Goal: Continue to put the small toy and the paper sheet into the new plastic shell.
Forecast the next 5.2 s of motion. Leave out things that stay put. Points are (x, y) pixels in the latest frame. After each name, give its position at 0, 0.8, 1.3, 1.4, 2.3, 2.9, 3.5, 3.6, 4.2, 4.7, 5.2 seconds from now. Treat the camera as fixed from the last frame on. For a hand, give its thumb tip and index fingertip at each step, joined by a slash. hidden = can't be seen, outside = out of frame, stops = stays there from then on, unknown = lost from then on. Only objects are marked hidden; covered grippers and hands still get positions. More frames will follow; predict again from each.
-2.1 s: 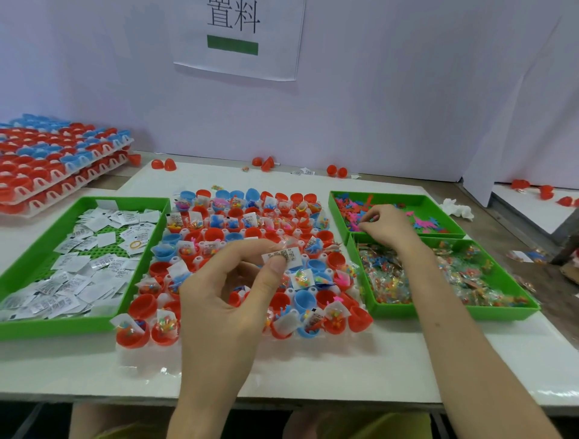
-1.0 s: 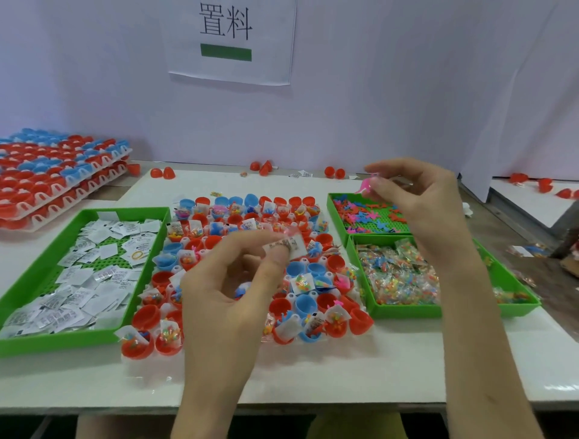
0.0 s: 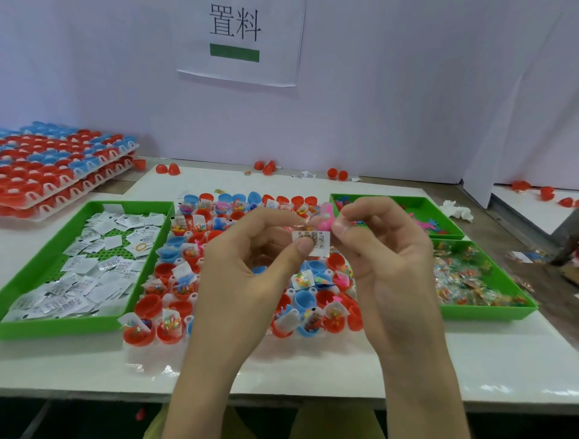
small white printed paper slip: (312, 243) (287, 249) (285, 249) (283, 250) (303, 245) (362, 303) (362, 303) (362, 302) (363, 302) hidden hidden
small pink plastic toy: (326, 218) (292, 234) (292, 236) (293, 236) (311, 233) (369, 292) (360, 295) (360, 294) (358, 296) hidden hidden
left hand: (313, 240)/(310, 224) (291, 246)/(292, 231) (276, 248)/(282, 225) (280, 249)/(285, 218) (287, 247)/(287, 220) (290, 259)/(308, 254) (369, 313)/(373, 312) (369, 312)/(374, 311) (368, 304)/(369, 304) stops
right hand: (331, 227)/(341, 219) (298, 233)/(286, 226) (282, 256)/(284, 221) (283, 256)/(285, 222) (305, 247)/(309, 223) (365, 302)/(358, 292) (364, 307)/(352, 296) (363, 308)/(352, 294) (363, 309)/(353, 298) (360, 314)/(350, 307) (355, 322)/(346, 309)

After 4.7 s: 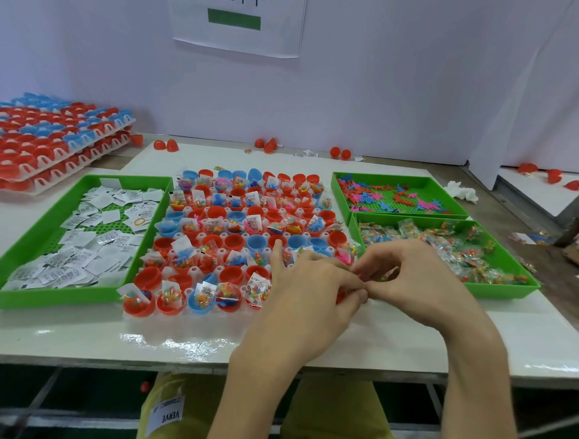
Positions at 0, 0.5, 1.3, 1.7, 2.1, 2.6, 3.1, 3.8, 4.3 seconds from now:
left hand: (367, 280)/(370, 282) (369, 280)/(370, 284) (369, 280)/(372, 281) (366, 279)/(368, 284) (368, 280)/(371, 282) (370, 285)/(369, 291) (370, 283)/(369, 293) (355, 262)/(371, 250) (295, 223)/(313, 202)
right hand: (361, 289)/(351, 282) (356, 297)/(347, 284) (359, 289)/(353, 279) (359, 290)/(349, 277) (357, 282)/(348, 277) (364, 288)/(352, 274) (360, 290)/(353, 279) (361, 282)/(355, 267) (358, 272)/(355, 264)

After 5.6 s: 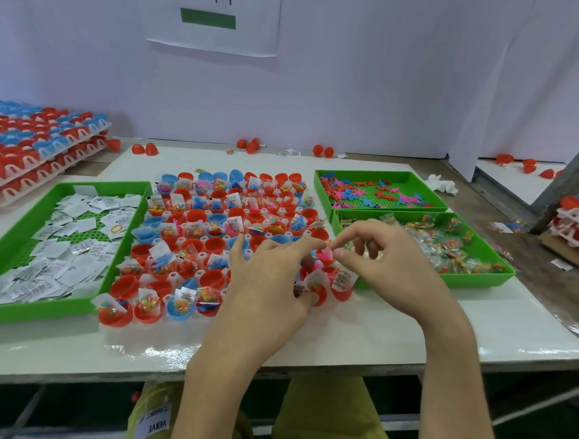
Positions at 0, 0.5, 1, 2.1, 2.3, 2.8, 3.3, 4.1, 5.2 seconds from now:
green tray of paper slips: (67, 246) (67, 246) (67, 246) (53, 241) (51, 231) (58, 219) stops
right hand: (333, 252)/(332, 254) (387, 231)/(383, 232) (385, 298)/(369, 291) (353, 294)/(344, 302) (348, 292)/(343, 307) (347, 299)/(342, 317) (356, 298)/(349, 309) (332, 249)/(330, 246) (328, 245)/(328, 251)

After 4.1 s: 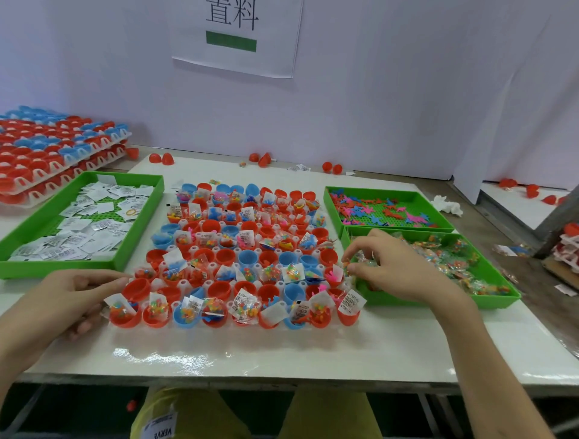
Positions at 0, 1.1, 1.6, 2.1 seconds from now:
right hand: (343, 264)/(341, 262) (340, 260)/(340, 266) (333, 267)/(338, 271) (332, 271)/(336, 276)

